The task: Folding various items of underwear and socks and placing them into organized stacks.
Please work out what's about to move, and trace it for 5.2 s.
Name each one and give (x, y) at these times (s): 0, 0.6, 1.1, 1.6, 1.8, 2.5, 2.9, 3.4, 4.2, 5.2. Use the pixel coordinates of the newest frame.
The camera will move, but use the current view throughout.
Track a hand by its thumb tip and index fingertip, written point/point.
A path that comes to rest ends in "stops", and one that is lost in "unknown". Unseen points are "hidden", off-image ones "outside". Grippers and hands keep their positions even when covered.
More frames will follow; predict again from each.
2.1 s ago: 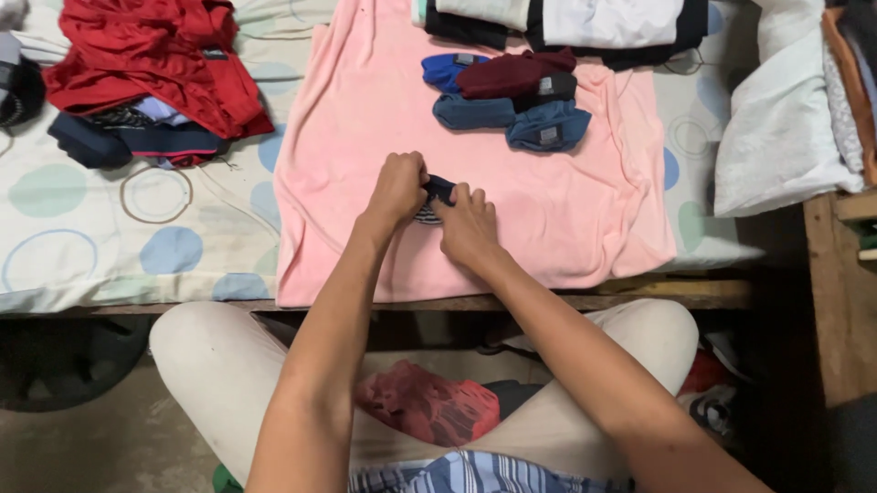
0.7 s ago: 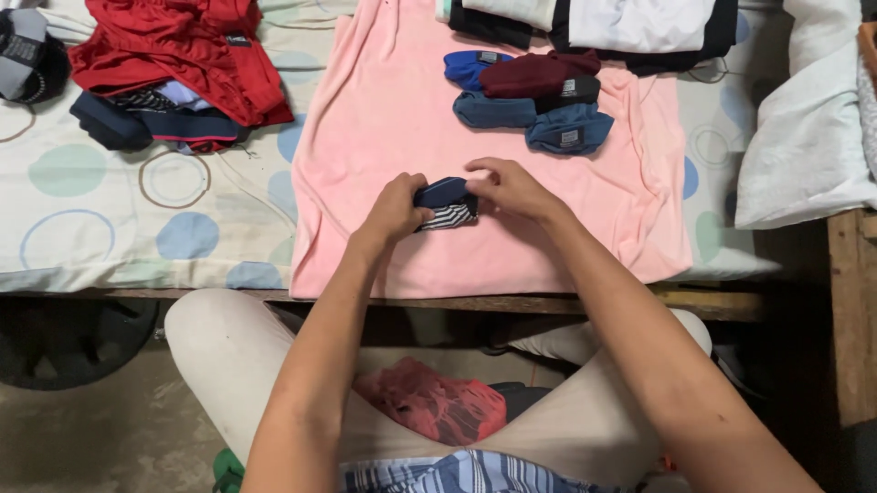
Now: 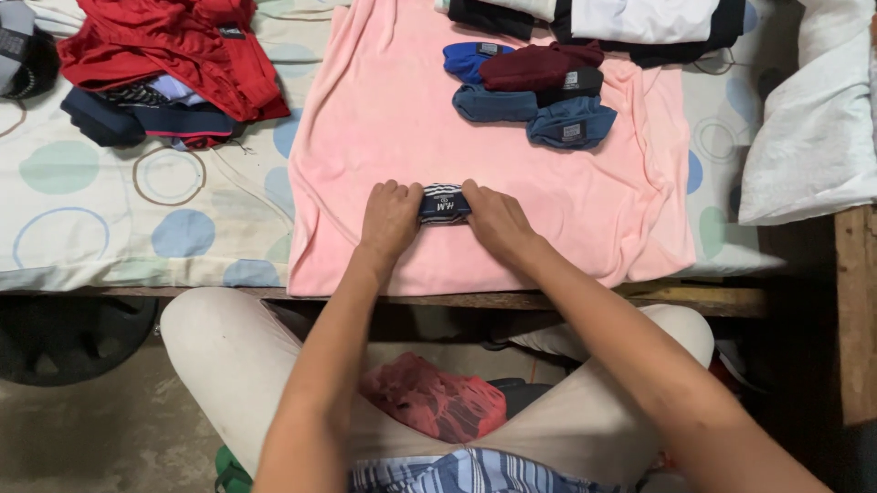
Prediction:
navy and white striped underwear: (443, 204) (441, 204) (436, 181) (426, 199) (416, 198) (411, 193) (413, 192) (411, 196) (409, 193) (431, 165)
left hand: (413, 209)/(415, 203) (412, 222)/(409, 224) (431, 220)/(428, 220) (407, 198)/(404, 166) (400, 198)/(394, 181) (376, 181)/(379, 180) (379, 181)/(379, 180) (378, 183)/(379, 180) (378, 193)/(391, 185) (416, 174)/(408, 157)
right hand: (472, 212)/(470, 197) (471, 216)/(476, 202) (458, 181)/(460, 183) (443, 201)/(442, 179) (441, 198)/(447, 193) (447, 199)/(442, 193) (452, 186)/(445, 172) (449, 203)/(441, 199) (422, 186)/(426, 185) (450, 182)/(452, 146)

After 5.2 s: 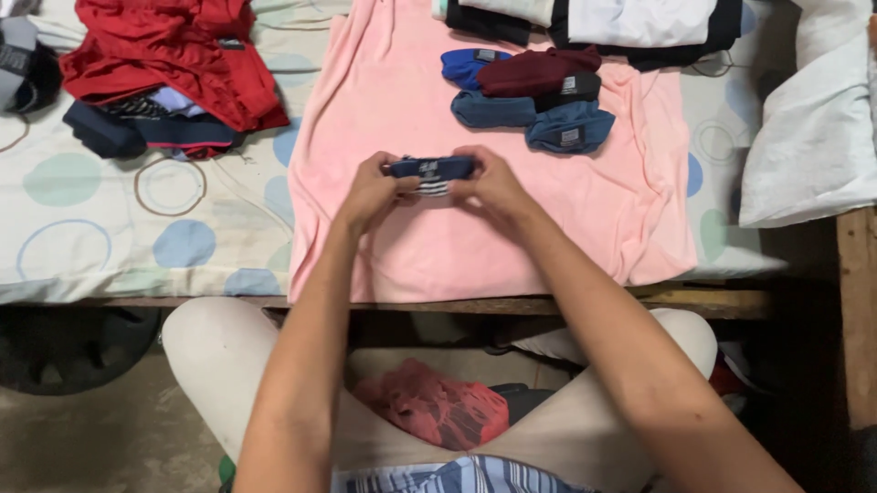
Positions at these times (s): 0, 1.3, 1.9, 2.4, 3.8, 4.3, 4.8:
navy and white striped underwear: (430, 174) (587, 101) stops
red briefs: (211, 74) (211, 74) (211, 74) (220, 89) (581, 249) (516, 264) (492, 255)
left hand: (416, 183)/(408, 166) (480, 128)/(457, 112) (279, 141)/(255, 120) (284, 144)/(269, 122) (437, 176)/(458, 158) (362, 187)/(386, 166) (349, 192)/(383, 170)
right hand: (450, 191)/(452, 155) (513, 132)/(515, 122) (339, 152)/(342, 147) (299, 136)/(301, 131) (591, 204)/(616, 171) (569, 205)/(590, 189) (549, 215)/(560, 211)

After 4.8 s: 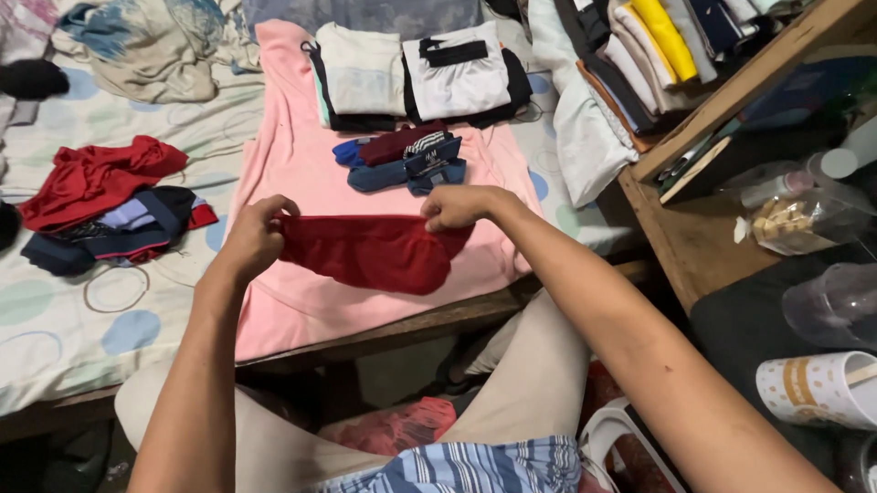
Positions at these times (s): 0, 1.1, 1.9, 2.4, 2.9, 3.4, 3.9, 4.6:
red briefs: (373, 249) (383, 240) (360, 223) (360, 247) stops
left hand: (271, 238)/(294, 219) (310, 247)/(311, 241) (264, 219)/(257, 221) (282, 228)/(281, 224) (348, 242)/(328, 222) (368, 249)/(347, 230) (298, 245)/(286, 237) (281, 245)/(280, 247)
right hand: (429, 231)/(438, 228) (415, 201)/(417, 192) (461, 192)/(454, 189) (431, 204)/(434, 189) (377, 240)/(378, 212) (370, 247)/(372, 220) (425, 220)/(428, 201) (424, 208)/(426, 217)

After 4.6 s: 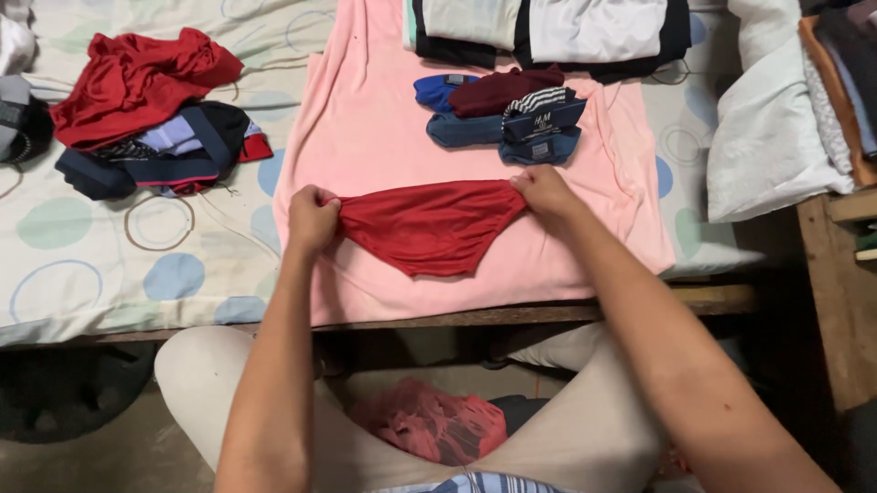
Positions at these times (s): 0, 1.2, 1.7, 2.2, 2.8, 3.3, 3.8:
red briefs: (432, 226) (414, 232) (437, 243) (430, 237) (433, 187) (430, 214) (426, 235)
left hand: (333, 201)/(331, 202) (344, 217)/(334, 197) (418, 200)/(411, 173) (426, 202)/(430, 194) (429, 216)/(431, 190) (412, 232)/(409, 219) (411, 242)/(407, 231)
right hand: (510, 180)/(510, 190) (443, 195)/(451, 179) (425, 211)/(429, 193) (462, 260)/(433, 235) (448, 180)/(455, 176) (434, 213)/(444, 219) (431, 229)/(441, 218)

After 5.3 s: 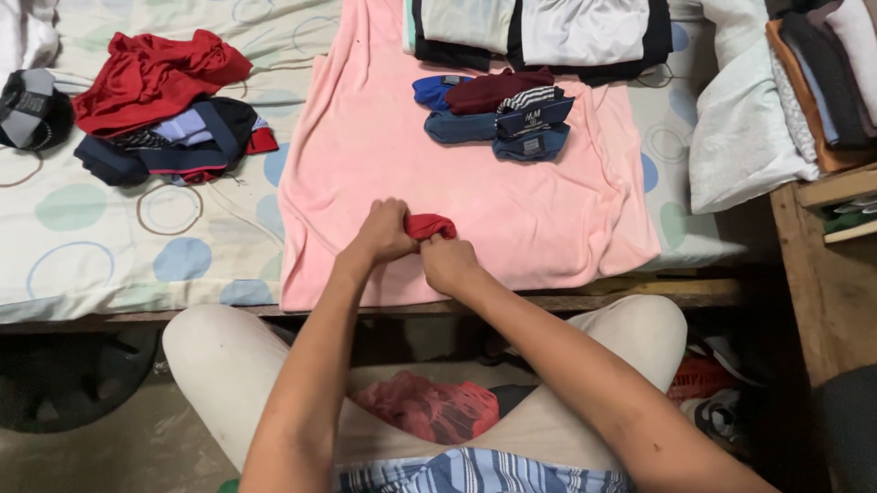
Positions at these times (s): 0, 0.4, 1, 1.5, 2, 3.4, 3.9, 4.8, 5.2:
red briefs: (429, 227) (408, 233) (412, 231) (416, 233) (408, 217) (406, 199) (387, 178) (398, 208) (393, 208)
left hand: (411, 229)/(402, 214) (395, 238)/(394, 225) (396, 232)/(392, 230) (392, 254)/(390, 250) (393, 236)/(390, 232) (395, 216)/(380, 218) (420, 221)/(422, 215) (384, 211)/(377, 199) (386, 210)/(371, 184)
right hand: (433, 260)/(430, 250) (428, 225)/(423, 217) (428, 234)/(428, 226) (441, 245)/(440, 229) (435, 232)/(436, 217) (441, 206)/(441, 189) (399, 197)/(402, 192) (432, 217)/(419, 208) (412, 213)/(411, 195)

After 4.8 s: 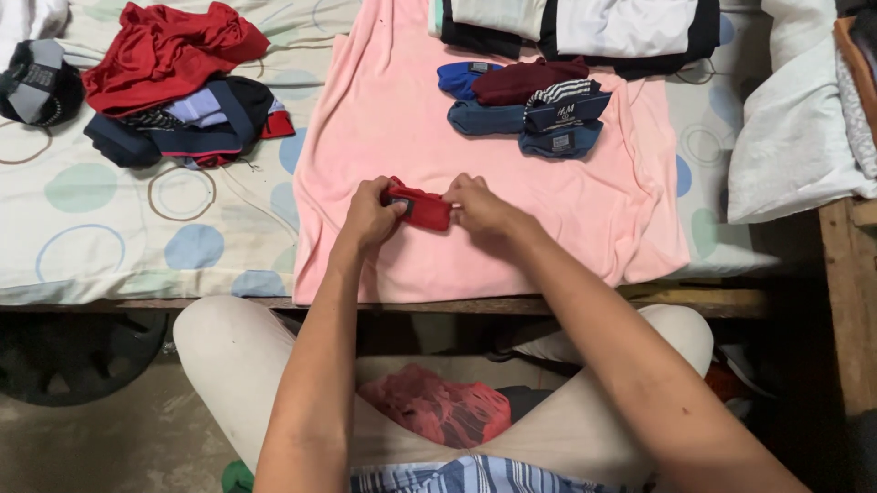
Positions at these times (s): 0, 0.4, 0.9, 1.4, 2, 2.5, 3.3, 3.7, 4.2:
red briefs: (419, 208) (414, 208) (470, 173) (486, 155) (504, 159) stops
dark navy briefs: (212, 129) (212, 129) (212, 129) (212, 129) (212, 129) (212, 129) (246, 159) (456, 184) (527, 168)
light blue briefs with red waistband: (196, 108) (196, 108) (196, 108) (196, 108) (196, 108) (196, 108) (302, 207) (359, 249) (403, 248)
left hand: (403, 209)/(395, 195) (405, 208)/(390, 180) (450, 183)/(443, 175) (460, 164)/(456, 149) (441, 178)/(428, 149) (297, 171)/(286, 158) (361, 167)/(354, 148) (423, 168)/(402, 171) (435, 138)/(417, 129)
right hand: (452, 217)/(438, 206) (431, 211)/(430, 192) (491, 169)/(494, 156) (500, 159)/(514, 150) (473, 182)/(479, 177) (347, 180)/(350, 178) (350, 169)/(337, 155) (500, 157)/(485, 142) (601, 138)/(616, 143)

